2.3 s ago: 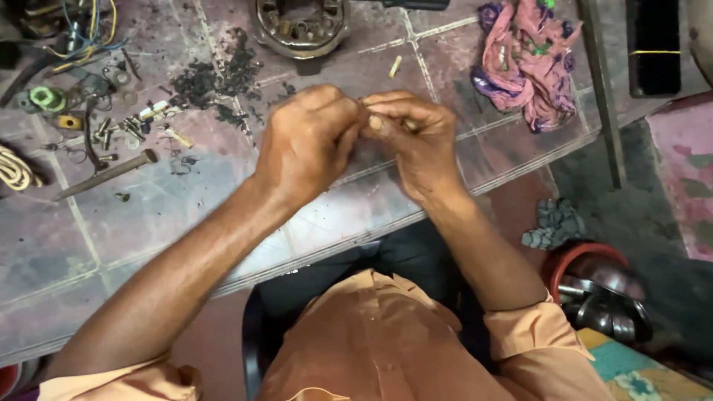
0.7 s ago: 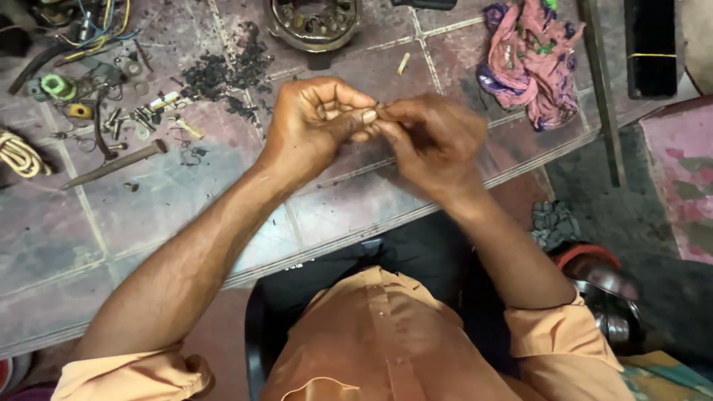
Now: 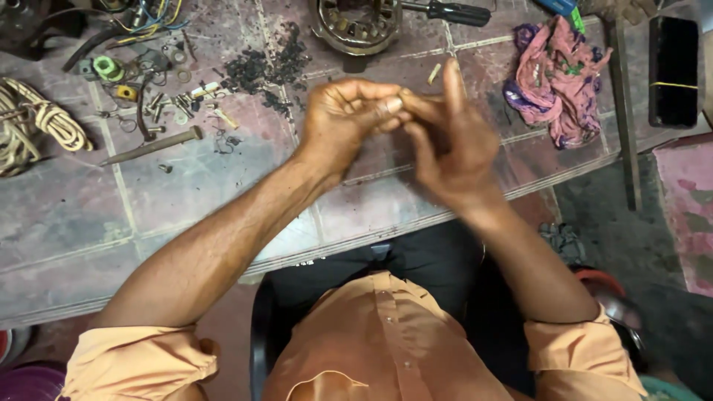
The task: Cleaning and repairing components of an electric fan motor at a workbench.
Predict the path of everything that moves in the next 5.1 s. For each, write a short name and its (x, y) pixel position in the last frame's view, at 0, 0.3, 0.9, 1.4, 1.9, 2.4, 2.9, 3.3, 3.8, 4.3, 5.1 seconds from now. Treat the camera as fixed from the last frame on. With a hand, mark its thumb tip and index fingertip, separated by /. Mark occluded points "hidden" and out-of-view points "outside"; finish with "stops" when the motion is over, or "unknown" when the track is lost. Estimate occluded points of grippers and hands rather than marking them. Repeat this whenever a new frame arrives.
small piece of thin dark wire: (402, 100) (411, 114) (404, 98) hidden hidden hidden hidden (419, 105) (416, 101) (422, 105) (422, 112)
left hand: (393, 101)/(396, 89) (401, 120)/(402, 111) (398, 107)/(398, 96) (394, 100)/(399, 88) (407, 113)/(416, 78) (419, 128)/(430, 87) (419, 121)/(428, 96) (409, 109)/(406, 108) (412, 113)/(419, 116) (416, 117)/(415, 123) (414, 125)/(419, 117)
right hand: (409, 116)/(445, 64) (421, 119)/(445, 83) (412, 109)/(442, 60) (456, 121)/(472, 72) (406, 124)/(407, 92) (421, 112)/(429, 115) (423, 122)/(407, 119) (429, 122)/(434, 92) (415, 127)/(427, 95) (413, 139)/(427, 102) (421, 137)/(429, 109)

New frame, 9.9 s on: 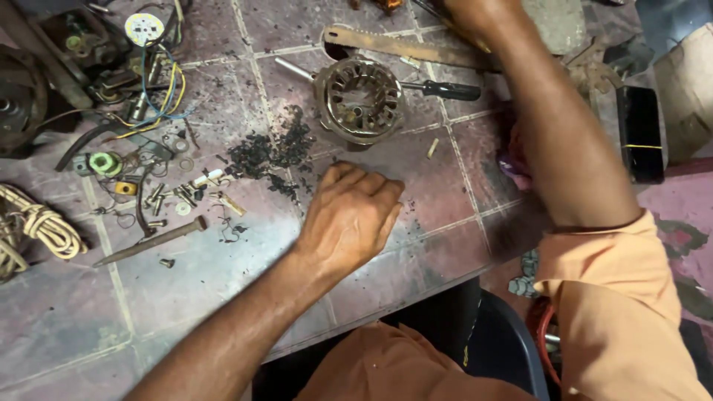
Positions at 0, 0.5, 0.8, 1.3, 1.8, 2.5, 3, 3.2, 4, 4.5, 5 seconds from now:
pink and purple cloth rag: (514, 156) (514, 156) (514, 156) (514, 156) (514, 156) (567, 150) (451, 199) (459, 161) (458, 176) (494, 181) (482, 120)
left hand: (399, 210)/(397, 189) (396, 201)/(396, 185) (395, 204)/(397, 188) (397, 214)/(402, 190) (409, 210)/(404, 200) (275, 167)/(403, 133) (396, 129)/(448, 75) (382, 160)/(456, 122) (371, 207)/(435, 106) (520, 250)/(518, 171) (492, 127)/(493, 100)

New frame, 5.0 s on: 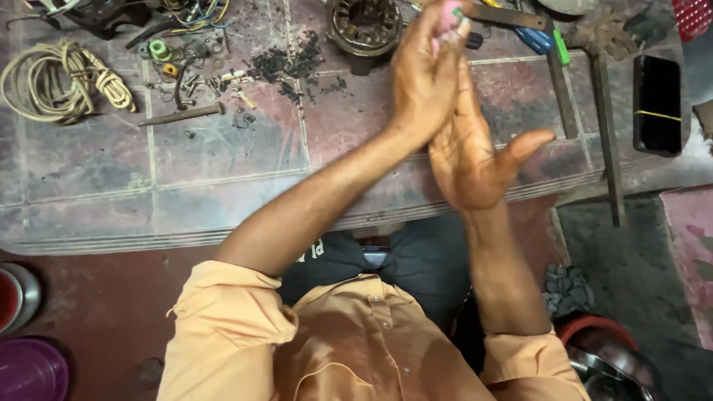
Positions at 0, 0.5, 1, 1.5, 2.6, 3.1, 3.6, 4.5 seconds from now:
pink and purple cloth rag: (450, 22) (449, 80) (430, 67) (476, 75) (395, 73) (410, 128) (456, 80) (521, 85)
left hand: (460, 31)/(461, 4) (463, 70)/(454, 40) (423, 44)/(436, 30) (459, 142)/(462, 74) (472, 51)/(471, 4) (466, 72)/(512, 28) (461, 85)/(476, 28) (361, 24)/(459, 15)
right hand: (554, 133)/(448, 49) (614, 83)/outside (481, 169)/(466, 67) (512, 109)/(485, 46) (436, 111)/(435, 81) (440, 112)/(428, 104) (453, 111)/(460, 75) (520, 90)/(548, 54)

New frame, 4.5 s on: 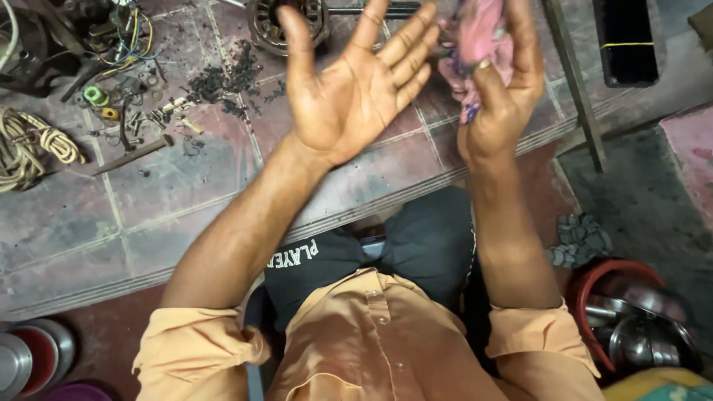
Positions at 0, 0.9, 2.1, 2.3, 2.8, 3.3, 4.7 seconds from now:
pink and purple cloth rag: (477, 50) (427, 102) (396, 122) (406, 85) (455, 67) (417, 109) (363, 29)
left hand: (284, 25)/outside (376, 43)/outside (350, 77)/(393, 5) (374, 86)/(415, 36) (295, 50)/outside (445, 170)/(456, 45) (330, 2)/outside
right hand: (476, 56)/(498, 11) (440, 124)/(439, 86) (405, 153)/(398, 102) (420, 110)/(423, 62) (486, 64)/(449, 32) (418, 91)/(414, 71) (599, 30)/outside

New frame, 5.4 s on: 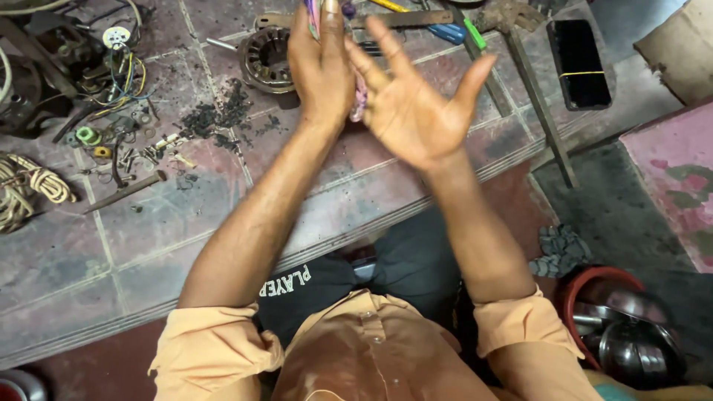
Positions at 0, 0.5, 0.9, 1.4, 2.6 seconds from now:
pink and purple cloth rag: (345, 50) (386, 41) (342, 61) (358, 58) (337, 132)
left hand: (336, 15)/(341, 16) (395, 35)/(399, 2) outside/(337, 9) (336, 18)/(347, 21) (317, 42)/(300, 46)
right hand: (495, 58)/(377, 20) (446, 40)/(355, 27) (382, 110)/(342, 64) (378, 85)/(379, 21) (368, 143)/(358, 134)

